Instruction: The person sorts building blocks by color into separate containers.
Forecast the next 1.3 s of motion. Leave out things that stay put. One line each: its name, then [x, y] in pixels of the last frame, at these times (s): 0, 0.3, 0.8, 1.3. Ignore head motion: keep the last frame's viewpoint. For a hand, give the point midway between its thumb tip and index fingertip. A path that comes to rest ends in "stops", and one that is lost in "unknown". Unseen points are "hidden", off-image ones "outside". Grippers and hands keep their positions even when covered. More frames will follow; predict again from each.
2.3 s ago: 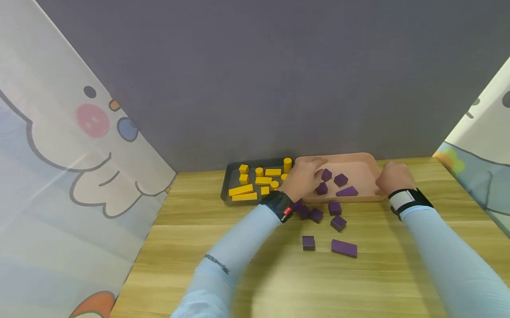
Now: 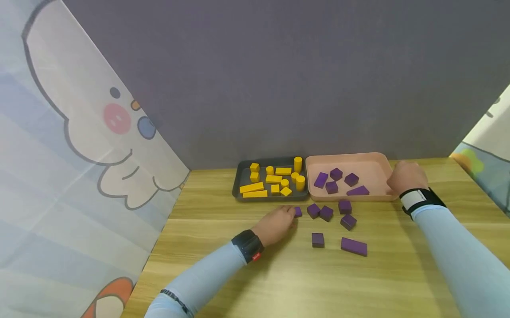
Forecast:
purple wedge block: [297, 212] [296, 215] [306, 188] [324, 155]
left hand: [294, 222] [293, 222] [305, 191] [324, 157]

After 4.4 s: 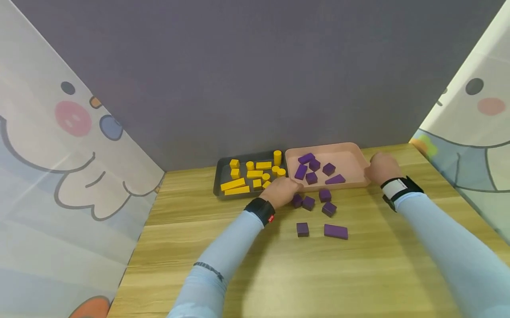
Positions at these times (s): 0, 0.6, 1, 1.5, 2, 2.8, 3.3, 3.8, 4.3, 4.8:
purple rectangular block: [336, 231] [336, 231] [332, 236] [329, 240] [339, 170] [346, 161] [345, 167] [349, 168] stops
right hand: [375, 172] [338, 232] [330, 243] [328, 247] [339, 175] [348, 166] [349, 164] [312, 197] [294, 243] [297, 244]

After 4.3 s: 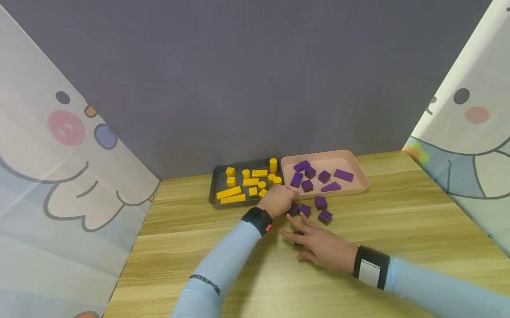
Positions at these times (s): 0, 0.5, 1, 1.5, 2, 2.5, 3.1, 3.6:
purple cube: [298, 238] hidden hidden hidden [324, 163] hidden hidden [326, 165]
right hand: [290, 251] [293, 252] [300, 257] [306, 232] [321, 166] [325, 164] [325, 166] [326, 159]

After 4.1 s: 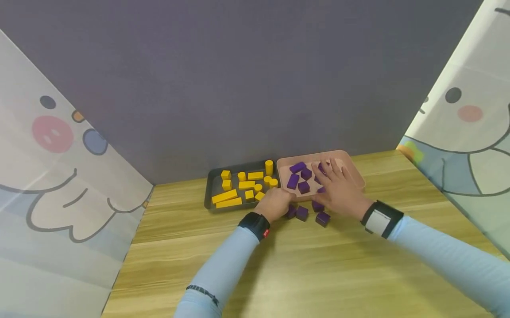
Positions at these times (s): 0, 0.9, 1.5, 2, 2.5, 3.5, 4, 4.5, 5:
purple cube: [323, 218] [321, 228] [319, 234] [318, 216] [331, 161] [341, 158] [341, 163] stops
right hand: [316, 182] [315, 237] [319, 239] [317, 223] [330, 165] [343, 160] [345, 162] [345, 165] [319, 182]

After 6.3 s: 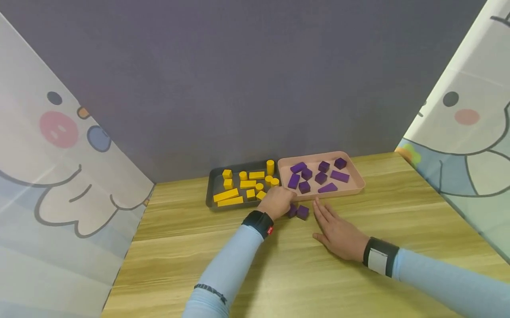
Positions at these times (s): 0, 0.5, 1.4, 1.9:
purple cube: hidden [318, 216] [319, 174] [314, 159]
right hand: [316, 224] [319, 230] [319, 176] [316, 161]

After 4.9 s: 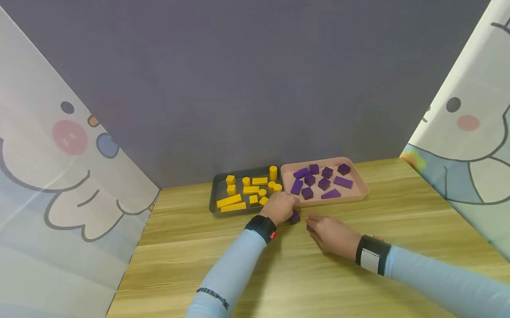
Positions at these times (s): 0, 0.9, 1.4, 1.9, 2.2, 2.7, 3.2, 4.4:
purple cube: [309, 227] [321, 207] [344, 171] [353, 181] [352, 183] [352, 184] [351, 187] [353, 189]
right hand: [310, 233] [320, 213] [344, 174] [352, 187] [351, 187] [351, 189] [352, 188] [298, 236]

